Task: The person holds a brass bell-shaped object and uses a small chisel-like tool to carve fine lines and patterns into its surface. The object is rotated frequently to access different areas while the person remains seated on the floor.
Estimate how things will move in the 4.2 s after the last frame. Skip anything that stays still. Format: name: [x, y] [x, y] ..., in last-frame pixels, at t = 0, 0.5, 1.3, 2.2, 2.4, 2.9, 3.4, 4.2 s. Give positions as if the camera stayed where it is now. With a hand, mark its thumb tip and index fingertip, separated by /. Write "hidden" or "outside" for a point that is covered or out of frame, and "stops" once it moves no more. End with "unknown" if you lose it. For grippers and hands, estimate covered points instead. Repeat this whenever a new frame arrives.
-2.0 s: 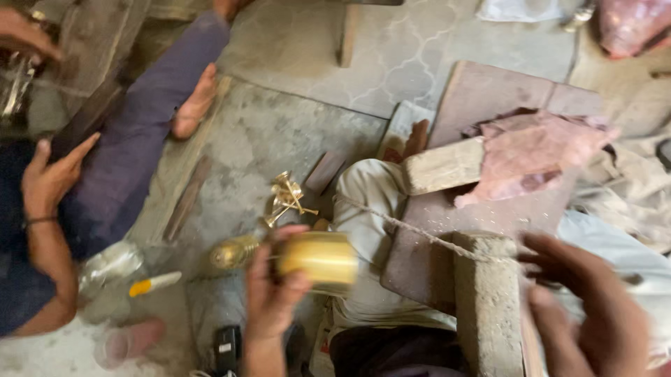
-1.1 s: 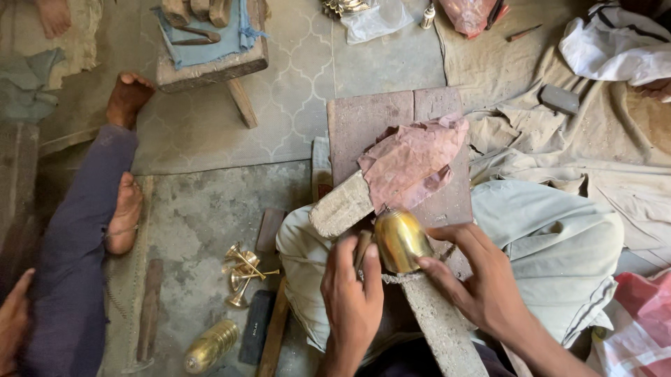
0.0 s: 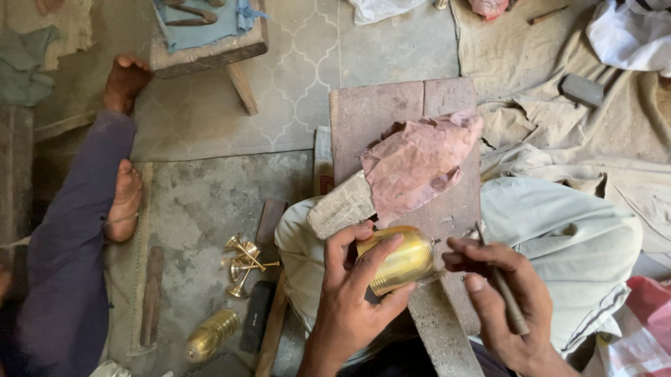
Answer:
brass bell-shaped cup: [396, 260] [408, 265] [405, 271] [407, 270] [406, 271] [406, 269] [406, 266] [401, 276]
small wooden-handled chisel: [503, 285] [507, 260] [492, 265] [495, 261] [496, 263] [495, 271] [499, 278] [484, 261]
left hand: [408, 288]/[391, 237] [404, 300]/[395, 244] [421, 291]/[387, 243] [424, 285]/[389, 243] [422, 282]/[389, 242] [419, 278]/[390, 238] [416, 271]/[390, 234] [414, 304]/[386, 239]
right hand: [476, 276]/[472, 250] [469, 257]/[464, 247] [450, 271]/[461, 268] [454, 261]/[464, 264] [456, 264]/[465, 266] [454, 270]/[465, 273] [453, 274]/[468, 273] [447, 273]/[449, 268]

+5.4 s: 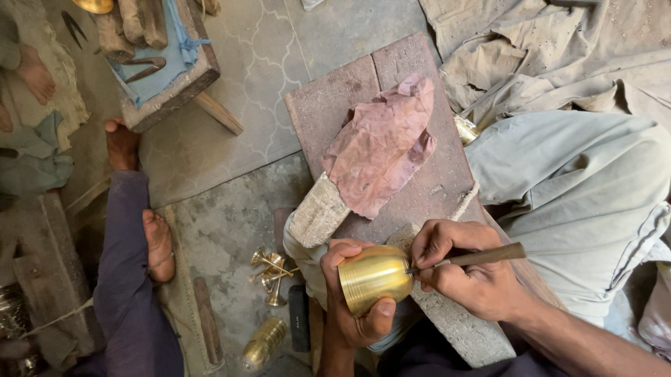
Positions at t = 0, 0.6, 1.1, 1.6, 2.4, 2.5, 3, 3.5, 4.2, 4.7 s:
left hand: [393, 301]/[355, 246] [383, 294]/[356, 240] [351, 293]/[356, 237] [398, 318]/[358, 254] [403, 316]/[360, 256] [402, 316]/[361, 256] [399, 317]/[359, 253] [399, 316]/[360, 248] [399, 328]/[347, 246] [393, 319]/[352, 253]
right hand: [432, 269]/[434, 270] [428, 279]/[437, 278] [428, 267]/[428, 260] [430, 264]/[433, 260] [427, 268]/[432, 266] [427, 268]/[434, 266] [427, 274]/[434, 271] [428, 282]/[436, 276] [428, 267]/[434, 262] [421, 271]/[427, 266]

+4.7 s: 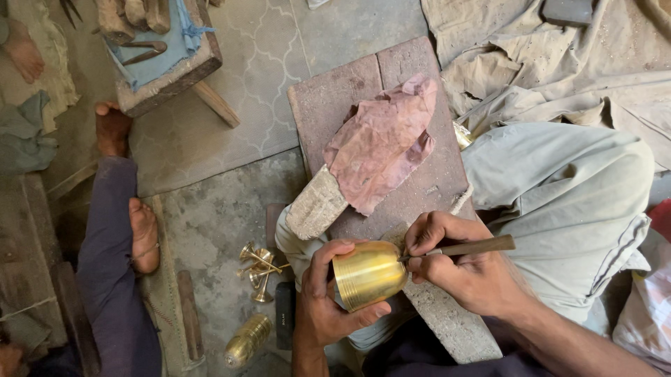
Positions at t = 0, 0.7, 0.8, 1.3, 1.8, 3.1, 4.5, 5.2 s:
small wooden-handled chisel: [459, 249] [463, 260] [465, 261] [464, 273] [463, 252] [459, 262] [461, 254] [464, 255]
left hand: [389, 310]/[350, 244] [387, 310]/[348, 242] [388, 309]/[349, 242] [382, 306]/[351, 237] [386, 319]/[346, 242] [389, 309]/[344, 242] [389, 320]/[342, 229] [400, 309]/[352, 239]
right hand: [418, 264]/[425, 259] [421, 269]/[428, 267] [422, 271]/[427, 269] [423, 277]/[428, 277] [425, 265]/[429, 259] [419, 272]/[427, 270] [425, 263]/[427, 261] [427, 261]/[425, 264]

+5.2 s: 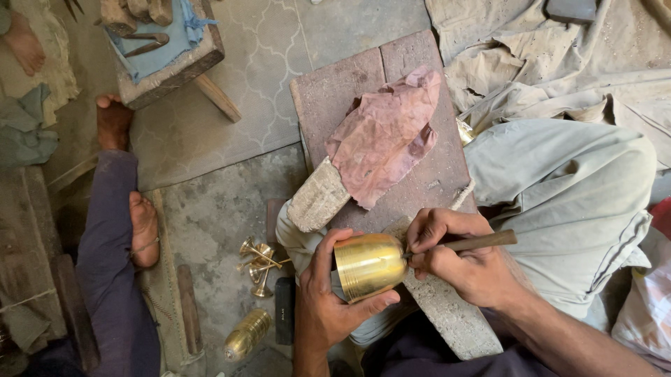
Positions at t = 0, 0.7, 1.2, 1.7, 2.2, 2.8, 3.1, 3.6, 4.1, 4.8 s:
brass bell-shaped cup: [370, 266] [342, 250] [393, 233] [372, 249] [389, 248] [382, 248] stops
small wooden-handled chisel: [461, 245] [475, 235] [441, 248] [490, 292] [479, 246] [449, 237] [450, 235] [453, 239] [460, 255] [468, 263]
left hand: [398, 298]/[351, 230] [361, 287]/[329, 221] [355, 277]/[355, 241] [412, 288]/[345, 222] [426, 288]/[365, 217] [422, 288]/[361, 219] [423, 291]/[359, 220] [421, 292]/[360, 218] [420, 292]/[362, 216] [419, 293]/[348, 222]
right hand: [425, 252]/[423, 254] [439, 229]/[424, 204] [385, 272]/[399, 198] [448, 282]/[430, 271] [437, 248]/[437, 236] [413, 254]/[411, 244] [407, 249]/[413, 238] [411, 251]/[416, 244] [419, 267]/[422, 262] [429, 281]/[437, 277]

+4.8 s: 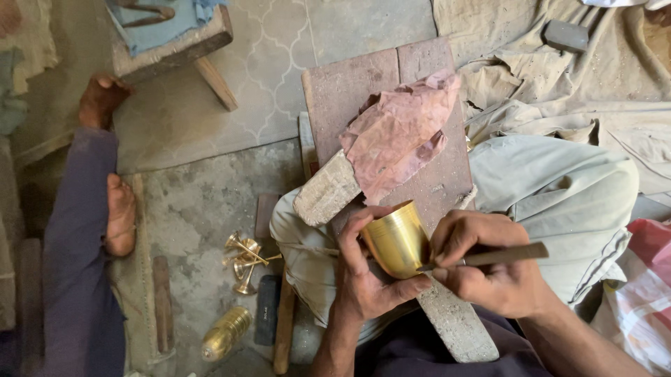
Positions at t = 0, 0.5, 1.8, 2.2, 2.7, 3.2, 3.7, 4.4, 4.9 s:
small wooden-handled chisel: [484, 259] [476, 217] [480, 230] [484, 245] [487, 256] [489, 291] [475, 314] [464, 252] [446, 246]
left hand: [431, 287]/[366, 212] [423, 288]/[361, 220] [425, 289]/[362, 221] [425, 286]/[362, 216] [425, 285]/[361, 214] [425, 287]/[363, 213] [420, 293]/[367, 218] [430, 301]/[390, 206] [427, 300]/[392, 208]
right hand: [444, 275]/[452, 271] [440, 225]/[447, 216] [446, 235]/[451, 228] [447, 245]/[455, 238] [450, 253]/[455, 248] [448, 274]/[451, 271] [427, 289]/[440, 288] [440, 252]/[437, 232] [422, 255]/[425, 242]

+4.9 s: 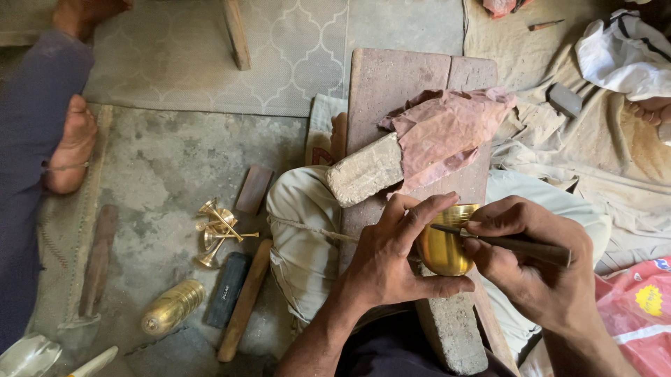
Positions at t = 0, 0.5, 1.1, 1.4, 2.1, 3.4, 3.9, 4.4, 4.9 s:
small wooden-handled chisel: [502, 243] [505, 247] [514, 247] [518, 248] [531, 245] [471, 197] [545, 199] [525, 241] [530, 231]
left hand: [467, 295]/[447, 199] [467, 293]/[448, 196] [463, 292]/[444, 195] [464, 293]/[446, 197] [463, 295]/[437, 198] [462, 273]/[412, 187] [460, 290]/[422, 199] [461, 289]/[428, 201] [461, 291]/[428, 201]
right hand: [474, 248]/[479, 237] [480, 251]/[478, 241] [494, 257]/[491, 252] [495, 258]/[500, 257] [511, 261]/[514, 259] [452, 204]/[448, 197] [528, 197]/[523, 185] [488, 246]/[497, 232] [507, 234]/[501, 226]

